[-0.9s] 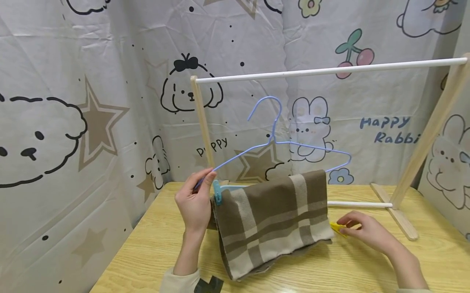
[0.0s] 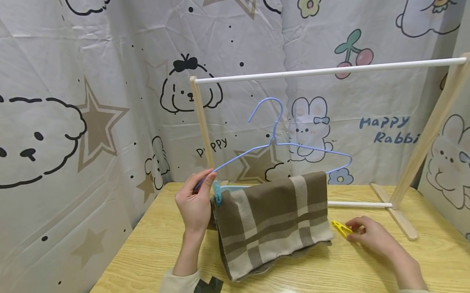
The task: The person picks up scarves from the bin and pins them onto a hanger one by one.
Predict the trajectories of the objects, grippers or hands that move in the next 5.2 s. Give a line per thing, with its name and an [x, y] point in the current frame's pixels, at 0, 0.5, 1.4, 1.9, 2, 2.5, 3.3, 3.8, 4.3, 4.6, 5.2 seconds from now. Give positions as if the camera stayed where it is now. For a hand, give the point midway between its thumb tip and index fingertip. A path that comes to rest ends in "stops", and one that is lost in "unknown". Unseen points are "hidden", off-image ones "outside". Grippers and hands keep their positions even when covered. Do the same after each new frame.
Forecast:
blue wire hanger: [273, 144] [274, 144] [276, 145] [278, 147] [280, 149] [286, 153] [296, 158] [311, 167] [308, 166] [306, 165] [303, 156]
brown plaid scarf: [273, 222] [274, 223] [274, 224] [274, 225] [275, 227] [277, 229] [285, 231] [288, 233] [291, 242] [289, 239] [298, 233]
yellow clothespin: [342, 230] [342, 228] [348, 201] [349, 195] [350, 193] [348, 185] [344, 187] [345, 192] [349, 197] [347, 197] [353, 188]
teal clothespin: [217, 193] [218, 193] [218, 193] [219, 194] [220, 194] [224, 195] [229, 197] [236, 199] stops
left hand: [216, 172] [216, 172] [216, 173] [219, 174] [221, 174] [225, 176] [230, 178] [235, 183] [229, 182] [228, 180] [233, 179]
right hand: [342, 228] [340, 228] [346, 203] [350, 193] [350, 192] [350, 185] [344, 187] [344, 190] [348, 190] [345, 190] [364, 177]

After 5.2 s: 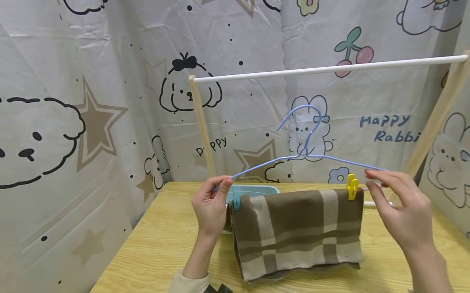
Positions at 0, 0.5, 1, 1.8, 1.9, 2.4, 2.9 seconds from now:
blue wire hanger: [303, 155] [296, 154] [302, 155] [316, 146] [317, 145] [330, 138] [334, 134]
brown plaid scarf: [297, 233] [304, 239] [310, 242] [319, 237] [320, 236] [330, 230] [332, 224]
yellow clothespin: [352, 187] [360, 191] [367, 199] [379, 196] [380, 195] [393, 194] [395, 192]
teal clothespin: [236, 199] [233, 199] [237, 198] [249, 185] [250, 182] [260, 174] [267, 167]
left hand: [232, 178] [226, 177] [232, 174] [206, 165] [207, 166] [213, 168] [214, 171]
right hand: [364, 176] [385, 169] [397, 173] [410, 173] [413, 173] [430, 173] [433, 173]

